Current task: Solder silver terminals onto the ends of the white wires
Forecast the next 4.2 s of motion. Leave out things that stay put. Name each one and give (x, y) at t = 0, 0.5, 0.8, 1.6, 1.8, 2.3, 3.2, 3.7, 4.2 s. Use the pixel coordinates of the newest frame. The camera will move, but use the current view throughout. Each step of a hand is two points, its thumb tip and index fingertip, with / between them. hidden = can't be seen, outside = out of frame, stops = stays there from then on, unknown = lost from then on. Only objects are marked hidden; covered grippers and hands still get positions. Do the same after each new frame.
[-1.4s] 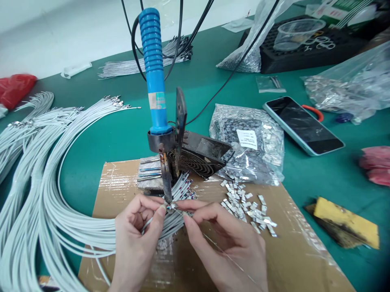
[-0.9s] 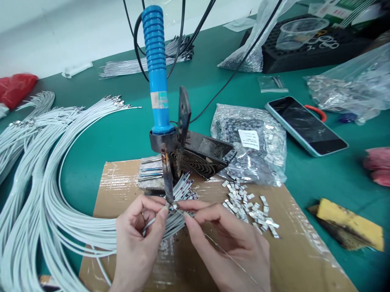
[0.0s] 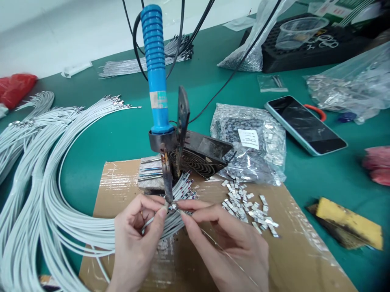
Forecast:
white wire: (148, 223) (148, 223) (148, 221) (147, 222) (148, 226) (151, 257) (149, 288) outside outside
thin solder wire: (221, 249) (221, 250) (220, 247) (220, 248) (221, 251) (230, 272) hidden hidden outside
yellow sponge: (350, 222) (350, 222) (350, 222) (350, 222) (350, 222) (350, 222) (350, 222) (285, 213) (236, 207)
small silver terminal: (173, 207) (173, 206) (173, 205) (172, 205) (174, 207) (179, 232) (187, 263) outside (164, 283)
left hand: (163, 205)/(166, 214) (164, 206)/(164, 215) (164, 204)/(164, 215) (163, 204)/(163, 213) (166, 206)/(165, 215) (176, 233)/(170, 243) (180, 268)/(175, 272) outside (157, 282)/(162, 285)
right hand: (184, 214)/(186, 229) (184, 214)/(186, 231) (183, 213)/(185, 228) (184, 213)/(187, 230) (186, 214)/(190, 230) (187, 224)/(189, 246) unknown

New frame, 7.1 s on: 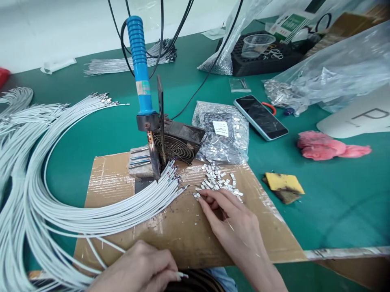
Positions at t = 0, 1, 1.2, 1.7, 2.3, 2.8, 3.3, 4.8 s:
white wire: (178, 275) (149, 237) (149, 239) (152, 242) (152, 241) (148, 233) (150, 235) (150, 227)
thin solder wire: (236, 234) (203, 237) (204, 239) (209, 239) (209, 238) (194, 246) (206, 237) (212, 219)
small silver terminal: (197, 195) (170, 227) (171, 232) (175, 238) (174, 234) (163, 220) (171, 224) (181, 210)
left hand: (175, 264)/(175, 284) (164, 219)/(160, 234) (166, 220)/(162, 238) (169, 224)/(166, 242) (164, 224)/(167, 240) (160, 213)/(158, 224) (174, 216)/(162, 225) (173, 207)/(162, 219)
right hand: (201, 198)/(198, 195) (170, 222)/(161, 222) (169, 225)/(159, 224) (167, 228)/(165, 230) (169, 225)/(166, 235) (164, 221)/(156, 225) (171, 221)/(167, 223) (176, 201)/(176, 207)

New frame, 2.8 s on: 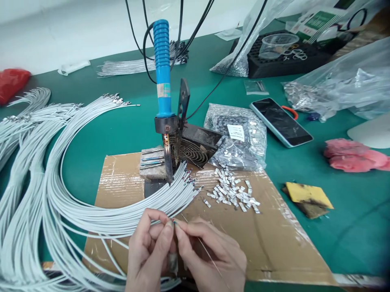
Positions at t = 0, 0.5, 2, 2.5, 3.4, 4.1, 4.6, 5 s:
white wire: (160, 236) (161, 238) (161, 230) (164, 231) (160, 221) (156, 206) (156, 202) (155, 201)
thin solder wire: (208, 255) (222, 246) (229, 229) (229, 230) (206, 209) (211, 221) (210, 217) (211, 216)
small silver terminal: (175, 224) (184, 229) (195, 216) (186, 217) (184, 207) (175, 191) (175, 189) (174, 188)
left hand: (173, 217)/(170, 228) (187, 221)/(174, 229) (185, 211)/(173, 222) (184, 217)/(178, 225) (180, 212)/(173, 218) (172, 194)/(167, 202) (171, 190)/(167, 198) (171, 190)/(167, 199)
right hand: (176, 225)/(168, 229) (184, 226)/(179, 228) (190, 206)/(189, 212) (185, 208)/(183, 212) (211, 204)/(198, 191) (188, 201)/(192, 213) (186, 196)/(191, 208) (185, 195)/(190, 207)

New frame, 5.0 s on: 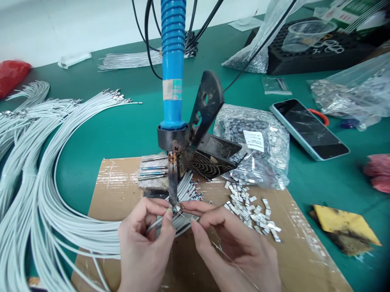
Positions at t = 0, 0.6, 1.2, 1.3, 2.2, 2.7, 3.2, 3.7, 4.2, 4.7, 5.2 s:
left hand: (173, 210)/(169, 222) (172, 206)/(167, 214) (170, 206)/(166, 213) (170, 206)/(167, 213) (166, 206)/(164, 214) (166, 206)/(164, 215) (170, 208)/(167, 216) (170, 209)/(165, 215) (172, 208)/(167, 215) (169, 207)/(164, 214) (167, 207)/(166, 215)
right hand: (190, 219)/(196, 237) (191, 216)/(196, 235) (192, 213)/(196, 234) (191, 213)/(196, 235) (189, 215)/(193, 234) (189, 214)/(193, 232) (188, 214)/(192, 233) (188, 214)/(192, 232) (188, 213)/(191, 232) stops

